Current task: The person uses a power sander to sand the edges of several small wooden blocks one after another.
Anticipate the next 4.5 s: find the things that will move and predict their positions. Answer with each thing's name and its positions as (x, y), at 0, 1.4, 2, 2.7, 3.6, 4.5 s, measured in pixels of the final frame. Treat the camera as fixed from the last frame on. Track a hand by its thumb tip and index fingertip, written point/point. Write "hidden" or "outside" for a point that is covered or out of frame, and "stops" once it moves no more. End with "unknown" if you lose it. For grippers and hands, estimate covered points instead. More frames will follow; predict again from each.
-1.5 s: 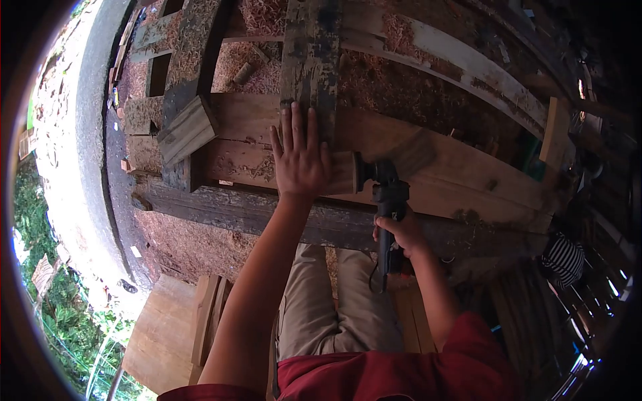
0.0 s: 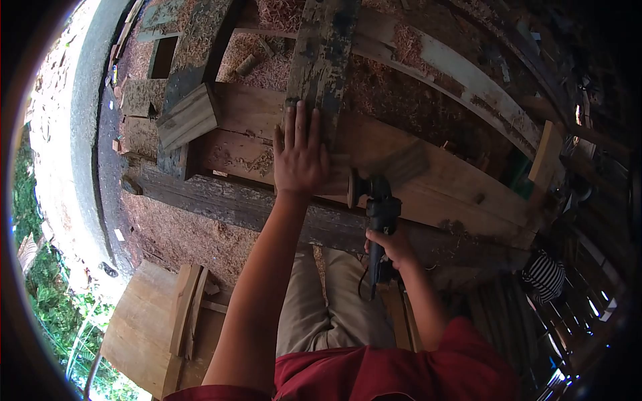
black angle grinder with sanding disc: (380, 214) (387, 244) (394, 254) (386, 255) (390, 241) (388, 242)
small wooden block: (331, 174) (311, 173) (316, 193) (318, 176) (316, 164) (310, 165)
left hand: (322, 145)/(313, 108) (284, 182)/(270, 167) (298, 202)/(305, 187) (317, 222)/(323, 203) (312, 199)/(302, 145) (301, 207)/(265, 165)
right hand: (366, 234)/(372, 224) (370, 254)/(376, 249) (373, 267)/(383, 257) (367, 267)/(377, 256) (369, 256)/(383, 246) (363, 264)/(383, 243)

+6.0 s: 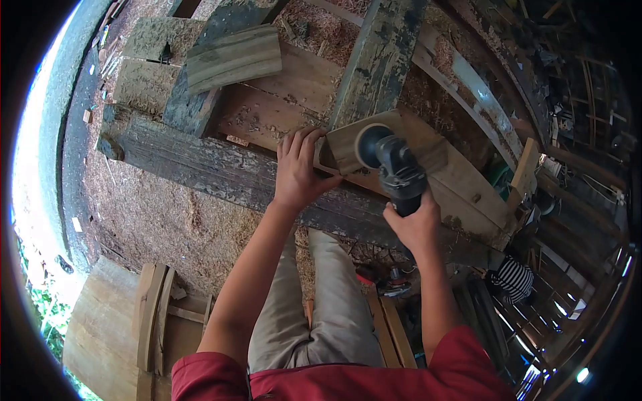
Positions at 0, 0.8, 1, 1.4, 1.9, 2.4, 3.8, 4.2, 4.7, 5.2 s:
black angle grinder with sanding disc: (399, 176) (416, 167) (414, 155) (415, 179) (428, 212) (438, 247) (449, 235) (446, 233) (446, 237) (443, 243)
small wooden block: (353, 144) (361, 141) (360, 144) (363, 142) (369, 140) (407, 147) (434, 158) stops
left hand: (336, 175)/(324, 131) (335, 174)/(323, 131) (335, 174)/(323, 131) (334, 174)/(323, 132) (345, 180)/(330, 127) (397, 169)/(420, 126) (432, 177)/(445, 143) (434, 176)/(449, 143) (431, 178)/(454, 151) (435, 176)/(453, 151)
right hand: (390, 203)/(408, 180) (402, 195)/(419, 172) (406, 183)/(422, 161) (403, 207)/(419, 187) (410, 233)/(424, 220) (426, 261)/(432, 255) (443, 247)/(448, 241) (441, 244)/(441, 240) (439, 248)/(445, 242) (435, 253)/(441, 247)

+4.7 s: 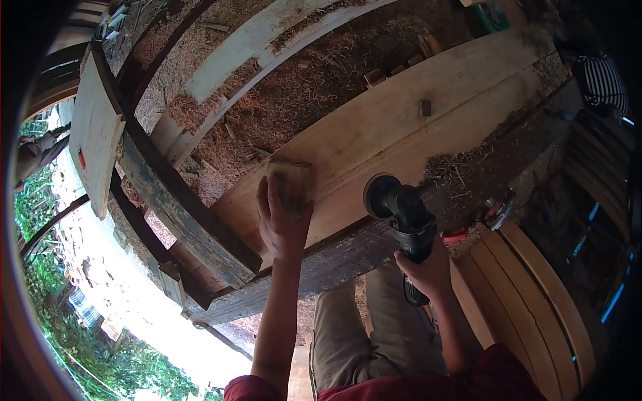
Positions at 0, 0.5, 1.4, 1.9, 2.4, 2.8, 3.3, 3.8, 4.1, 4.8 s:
black angle grinder with sanding disc: (411, 224) (417, 229) (414, 234) (396, 248) (384, 262) (408, 259) (422, 257) (417, 258) (410, 258) (397, 249)
small wooden block: (289, 186) (288, 186) (285, 197) (284, 196) (285, 190) (288, 193) (291, 200) (292, 199) (264, 233) (277, 206)
left hand: (309, 203)/(272, 174) (308, 198)/(274, 173) (293, 238)/(256, 214) (276, 228)/(283, 209) (282, 222)/(302, 211) (284, 232)/(320, 203) (285, 230)/(326, 194) (288, 228)/(324, 196) (255, 229)/(223, 207) (284, 232)/(274, 224)
right hand: (401, 253)/(412, 233) (405, 258)/(416, 239) (402, 263)/(414, 242) (383, 270)/(394, 247) (375, 275)/(378, 257) (400, 266)/(400, 251) (414, 265)/(416, 250) (413, 263)/(413, 249) (405, 266)/(406, 250) (386, 254)/(389, 237)

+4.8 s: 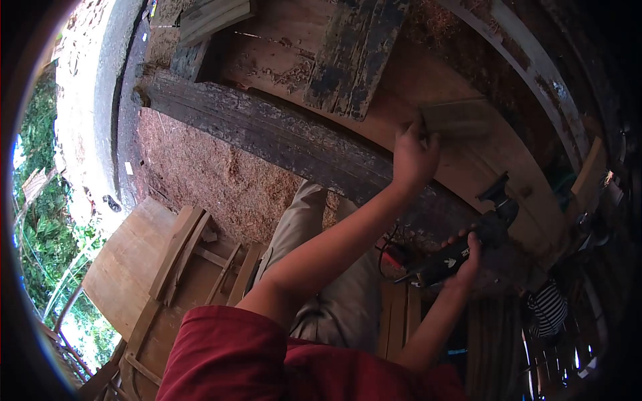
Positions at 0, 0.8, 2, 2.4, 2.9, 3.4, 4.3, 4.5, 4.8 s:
black angle grinder with sanding disc: (475, 237) (482, 231) (483, 237) (477, 241) (468, 250) (473, 246) (472, 235) (474, 241) (477, 244)
small wooden block: (454, 118) (467, 120) (461, 118) (481, 125) (479, 124) (465, 124) (460, 122) (464, 119) (459, 113)
small wooden block: (456, 132) (461, 135) (455, 131) (473, 126) (471, 125) (458, 135) (455, 136) (457, 131) (439, 134)
left hand: (436, 135)/(419, 116) (447, 150)/(447, 98) (442, 144)/(450, 99) (471, 135)/(491, 98) (474, 134)/(491, 93) (446, 146)/(471, 105) (434, 148)/(446, 100) (447, 141)/(451, 97) (442, 128)/(442, 93)
right hand: (472, 233)/(471, 224) (477, 233)/(476, 223) (473, 236)/(474, 230) (466, 242)/(468, 237) (459, 251)/(461, 246) (461, 247)/(464, 244) (460, 235)/(463, 231) (461, 239)/(466, 232) (465, 244)/(470, 238)

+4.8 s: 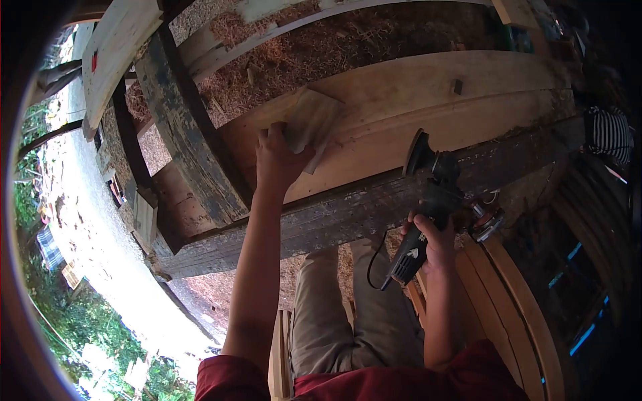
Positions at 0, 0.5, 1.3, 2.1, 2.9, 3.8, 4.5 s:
black angle grinder with sanding disc: (432, 203) (444, 196) (451, 196) (319, 194) (284, 196) stops
small wooden block: (309, 119) (306, 122) (317, 133) (209, 204) (215, 199) stops
small wooden block: (322, 146) (317, 149) (329, 139) (215, 211) (221, 206) stops
left hand: (307, 148)/(281, 125) (304, 149)/(280, 128) (327, 161)/(306, 143) (207, 225)/(198, 202) stops
right hand: (414, 217)/(422, 202) (427, 209)/(433, 198) (436, 211)/(440, 193) (314, 225)/(313, 207) (281, 219)/(281, 206) (280, 224)/(281, 210) (280, 226)/(280, 211)

